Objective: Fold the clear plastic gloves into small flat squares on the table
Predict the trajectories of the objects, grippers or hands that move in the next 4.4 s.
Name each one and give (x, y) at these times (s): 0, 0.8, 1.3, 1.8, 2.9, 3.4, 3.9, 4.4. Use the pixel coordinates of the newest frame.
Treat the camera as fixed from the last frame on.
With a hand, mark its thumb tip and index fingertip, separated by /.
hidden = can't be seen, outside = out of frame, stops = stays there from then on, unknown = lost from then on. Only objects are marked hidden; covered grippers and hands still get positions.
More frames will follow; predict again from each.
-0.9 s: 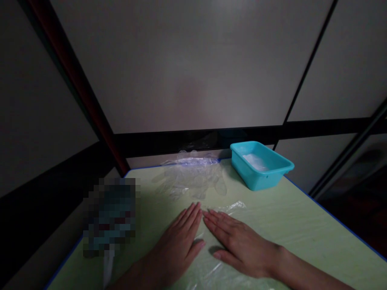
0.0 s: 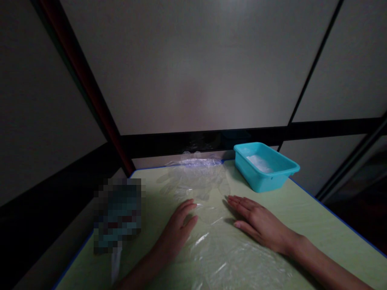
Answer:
left hand: (194, 217)/(198, 207) (197, 220)/(207, 216) (213, 263)/(229, 248) (217, 278)/(224, 231) (213, 279)/(221, 234) (211, 278)/(221, 232) (212, 280)/(221, 234) (210, 265)/(219, 221)
right hand: (234, 226)/(225, 202) (239, 214)/(231, 200) (235, 263)/(217, 220) (239, 280)/(220, 221) (241, 257)/(229, 212) (247, 231)/(246, 200) (244, 253)/(233, 211) (245, 244)/(237, 207)

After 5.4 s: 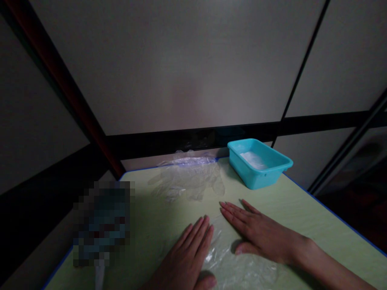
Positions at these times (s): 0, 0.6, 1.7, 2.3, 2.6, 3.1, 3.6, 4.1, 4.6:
clear plastic glove: (224, 254) (217, 249) (207, 244) (206, 244) (207, 245) (206, 247) (203, 253) (203, 252) (199, 253)
left hand: (203, 277)/(217, 232) (195, 239)/(199, 208) (195, 228)/(199, 226) (186, 221)/(188, 214) (199, 236)/(202, 237) (204, 242)/(209, 239) (205, 248)/(204, 225) (205, 249)/(205, 226) (202, 244)/(202, 222)
right hand: (236, 258)/(220, 210) (233, 242)/(219, 212) outside (224, 251)/(220, 258) outside (221, 284)/(225, 288) (216, 259)/(220, 266) (221, 253)/(217, 250) outside/(204, 277)

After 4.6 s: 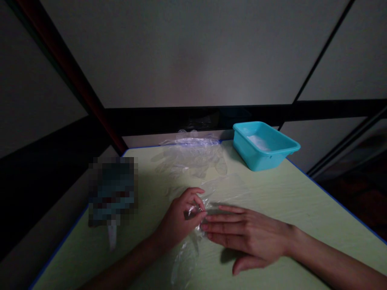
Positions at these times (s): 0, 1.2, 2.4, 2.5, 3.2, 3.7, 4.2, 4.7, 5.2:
clear plastic glove: (203, 221) (200, 219) (206, 212) (206, 210) (211, 213) (213, 212) (213, 220) (211, 218) (218, 223)
left hand: (204, 214)/(205, 196) (194, 202)/(201, 201) (214, 241)/(222, 212) (223, 262)/(230, 219) (208, 222)/(209, 196) (201, 211)/(202, 188) (203, 213)/(206, 193) (230, 263)/(242, 249) outside/(256, 280)
right hand: (232, 272)/(207, 239) (232, 287)/(201, 232) unknown

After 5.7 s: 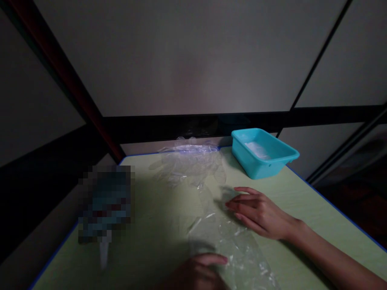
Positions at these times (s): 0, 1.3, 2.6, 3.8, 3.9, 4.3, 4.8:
clear plastic glove: (219, 235) (222, 233) (224, 253) (224, 250) (222, 249) (220, 246) (220, 246)
left hand: (226, 285)/outside (224, 286)/(237, 257) (195, 214)/(223, 225) (192, 206)/(216, 219) (192, 209)/(217, 221) (197, 213)/(217, 224) (197, 213)/(217, 225)
right hand: (238, 216)/(226, 210) (228, 224)/(212, 205) (239, 221)/(212, 203) (234, 261)/(232, 255) outside outside outside

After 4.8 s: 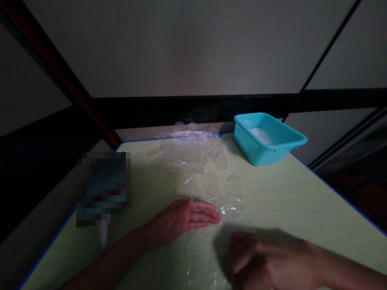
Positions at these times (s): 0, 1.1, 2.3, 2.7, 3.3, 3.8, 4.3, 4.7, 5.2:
clear plastic glove: (219, 230) (222, 207) (217, 199) stops
left hand: (196, 199)/(216, 211) (200, 210)/(213, 214) (188, 188)/(192, 170) (190, 189)/(192, 174) (199, 217)/(210, 192) (206, 226)/(215, 198) (206, 227)/(218, 204) stops
right hand: outside (262, 184)/(229, 213) (240, 190)/(237, 160) (240, 189)/(234, 178) (228, 233)/(213, 201) (228, 237)/(212, 200) (228, 236)/(212, 204) stops

